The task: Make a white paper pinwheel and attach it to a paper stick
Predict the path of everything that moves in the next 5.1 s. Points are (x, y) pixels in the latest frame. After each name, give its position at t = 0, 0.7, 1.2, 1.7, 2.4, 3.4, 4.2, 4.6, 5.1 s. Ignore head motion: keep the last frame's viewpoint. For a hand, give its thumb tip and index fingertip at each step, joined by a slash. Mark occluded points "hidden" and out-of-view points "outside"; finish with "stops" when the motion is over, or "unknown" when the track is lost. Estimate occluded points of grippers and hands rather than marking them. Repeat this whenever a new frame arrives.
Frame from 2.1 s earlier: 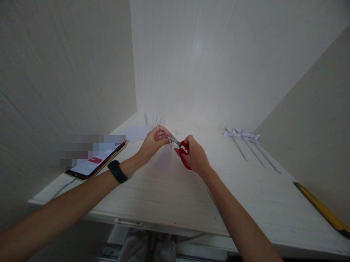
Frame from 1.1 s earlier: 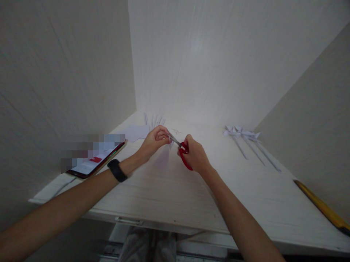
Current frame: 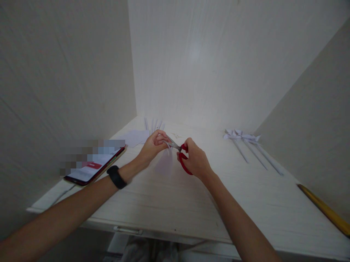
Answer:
white paper square with diagonal slits: (166, 159) (166, 159) (166, 159) (165, 160) (165, 158) (167, 167) (173, 168) (174, 169) (175, 171)
left hand: (171, 145)/(166, 137) (171, 144)/(166, 137) (171, 144)/(166, 138) (172, 144)/(166, 138) (171, 143)/(165, 137) (171, 150)/(169, 147) (175, 152)/(172, 147) stops
right hand: (181, 153)/(184, 149) (182, 154)/(185, 149) (182, 154)/(185, 149) (182, 154)/(186, 149) (183, 153)/(187, 148) (172, 155)/(182, 151) (173, 158)/(181, 151) (174, 153)/(181, 151) (174, 151)/(182, 150)

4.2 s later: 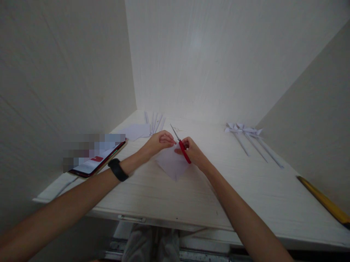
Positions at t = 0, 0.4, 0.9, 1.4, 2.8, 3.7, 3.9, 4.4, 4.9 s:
red-handled scissors: (180, 143) (181, 142) (182, 141) (190, 135) (183, 140) (182, 140) (182, 140) (184, 140) (186, 140)
white paper square with diagonal slits: (174, 161) (175, 161) (176, 163) (175, 154) (175, 165) (174, 166) (174, 167) (172, 165) (171, 166)
left hand: (176, 145)/(173, 140) (176, 146)/(174, 139) (177, 147)/(175, 139) (170, 141)/(171, 135) (177, 150)/(176, 148) stops
right hand: (174, 151)/(182, 145) (175, 146)/(182, 144) (175, 144)/(183, 143) (183, 138)/(188, 140) (178, 147)/(184, 142) (176, 146)/(183, 143) (176, 146)/(183, 143) (177, 143)/(185, 143) (179, 142)/(187, 142)

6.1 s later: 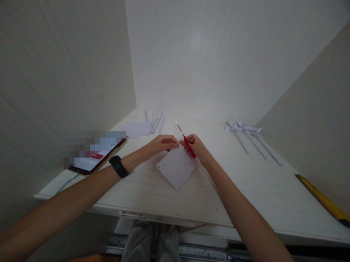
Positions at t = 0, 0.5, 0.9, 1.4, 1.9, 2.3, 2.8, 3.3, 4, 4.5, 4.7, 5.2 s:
white paper square with diagonal slits: (177, 167) (179, 167) (179, 167) (177, 167) (175, 167) (175, 167) (172, 167) (174, 168) (173, 166) (172, 162) stops
left hand: (179, 147)/(178, 147) (178, 149)/(178, 148) (178, 149)/(178, 147) (177, 150)/(178, 148) (177, 150)/(178, 148) (177, 149)/(178, 148) (177, 150)/(179, 145) (177, 150)/(176, 142) stops

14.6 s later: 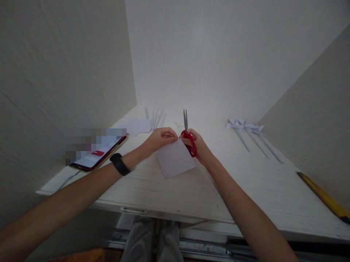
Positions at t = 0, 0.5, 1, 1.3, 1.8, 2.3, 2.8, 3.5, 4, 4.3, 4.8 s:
white paper square with diagonal slits: (176, 158) (178, 159) (178, 160) (179, 160) (177, 159) (173, 163) (169, 162) (173, 159) (172, 159) (169, 155) (166, 140)
left hand: (179, 139)/(176, 139) (181, 140)/(178, 138) (180, 141)/(177, 136) (180, 140)/(177, 135) (178, 141)/(176, 134) (177, 144)/(178, 139) (177, 144)/(177, 138) (178, 142)/(178, 135) (179, 143)/(178, 135) (179, 142)/(177, 134) (176, 132)/(172, 124)
right hand: (180, 139)/(184, 137) (180, 140)/(184, 136) (179, 139)/(185, 135) (179, 138)/(186, 134) (179, 139)/(188, 133) (179, 142)/(186, 135) (176, 146)/(185, 136) (180, 141)/(185, 134) (180, 142)/(184, 134) (181, 142)/(186, 133) (179, 139)/(186, 133)

